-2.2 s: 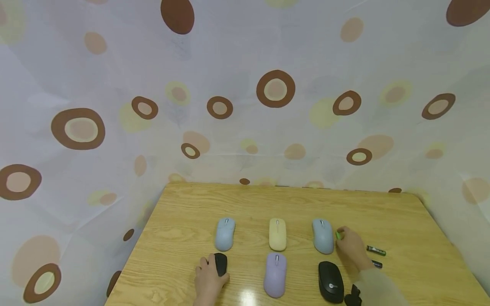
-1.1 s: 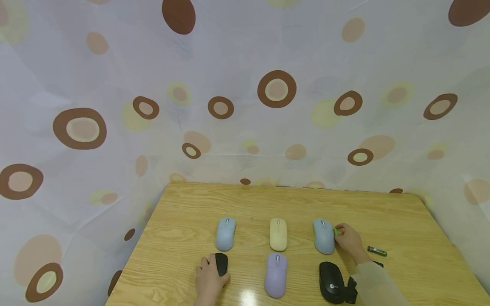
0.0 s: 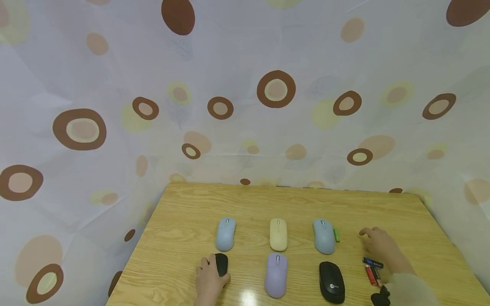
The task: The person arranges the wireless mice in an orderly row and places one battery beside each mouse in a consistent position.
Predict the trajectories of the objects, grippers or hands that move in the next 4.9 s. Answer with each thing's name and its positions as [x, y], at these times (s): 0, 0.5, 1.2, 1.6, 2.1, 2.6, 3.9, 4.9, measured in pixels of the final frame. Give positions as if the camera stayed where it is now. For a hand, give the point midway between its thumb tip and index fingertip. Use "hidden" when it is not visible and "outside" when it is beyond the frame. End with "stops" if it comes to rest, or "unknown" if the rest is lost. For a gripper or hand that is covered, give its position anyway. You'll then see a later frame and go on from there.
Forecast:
black and green battery: [375, 249] [372, 248] [373, 246] [356, 228] [322, 221] [296, 226] [291, 231] [291, 234]
right hand: [364, 235] [369, 244] [368, 241] [354, 224] [322, 216] [299, 222] [296, 227] [304, 218]

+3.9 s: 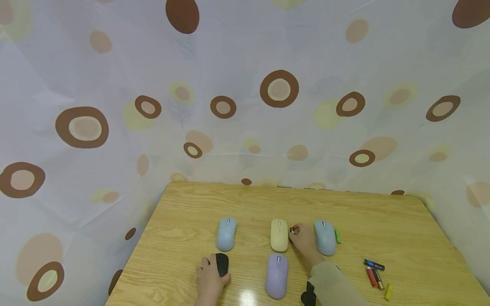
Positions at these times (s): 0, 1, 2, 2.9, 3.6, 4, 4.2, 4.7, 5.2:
blue and black battery: [374, 264] [374, 264] [374, 264] [373, 263] [372, 258] [348, 240] [333, 234] [292, 226] [263, 227]
right hand: [297, 228] [306, 219] [374, 247] [373, 261] [370, 254] [347, 236] [333, 230] [294, 222] [267, 223]

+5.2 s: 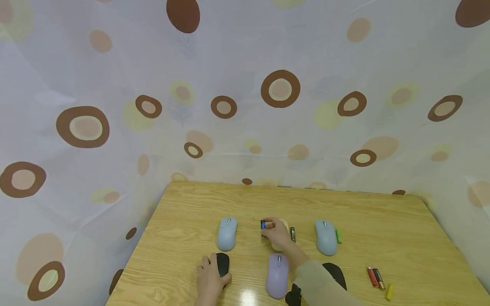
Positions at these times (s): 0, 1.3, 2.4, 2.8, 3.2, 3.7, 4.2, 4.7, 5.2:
blue and black battery: [263, 227] [241, 233] stops
right hand: [268, 223] [247, 229] [246, 229] [247, 229] [252, 228] [299, 224] [356, 238] [369, 259] [369, 265]

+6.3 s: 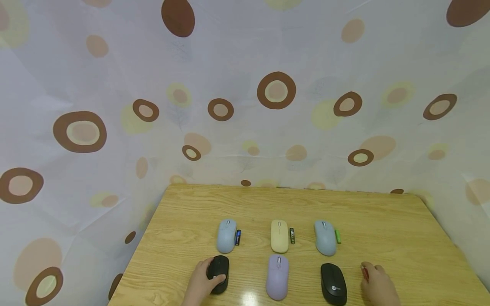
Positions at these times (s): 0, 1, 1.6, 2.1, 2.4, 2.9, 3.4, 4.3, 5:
red battery: [366, 275] [351, 280] [349, 282] [348, 283] [349, 283] [355, 287] stops
black and copper battery: [378, 276] [378, 276] [378, 276] [378, 276] [378, 276] [378, 276] [378, 276] [376, 273] [372, 264]
right hand: [365, 267] [349, 273] [350, 277] [349, 277] [349, 277] [360, 259] [371, 258] [372, 267] [368, 256]

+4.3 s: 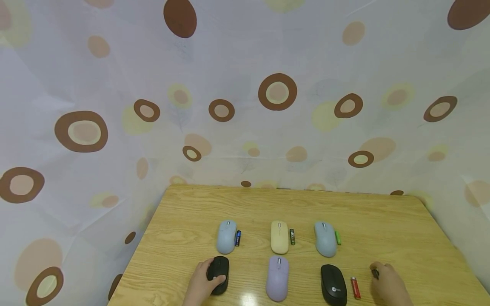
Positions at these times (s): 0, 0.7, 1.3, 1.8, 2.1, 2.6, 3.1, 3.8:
black and copper battery: [376, 275] [372, 265] [334, 258] [307, 268] [299, 275] [296, 276] stops
right hand: [372, 269] [368, 258] [335, 252] [309, 262] [301, 269] [297, 271] stops

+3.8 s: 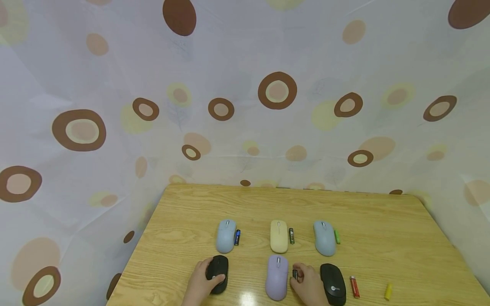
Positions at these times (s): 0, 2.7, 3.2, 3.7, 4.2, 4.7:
black and copper battery: [296, 276] [308, 282] stops
yellow battery: [388, 292] [387, 285] [356, 266] [289, 260] [255, 268] [240, 272]
right hand: [296, 269] [385, 279] [356, 259] [293, 254] [260, 263] [244, 266]

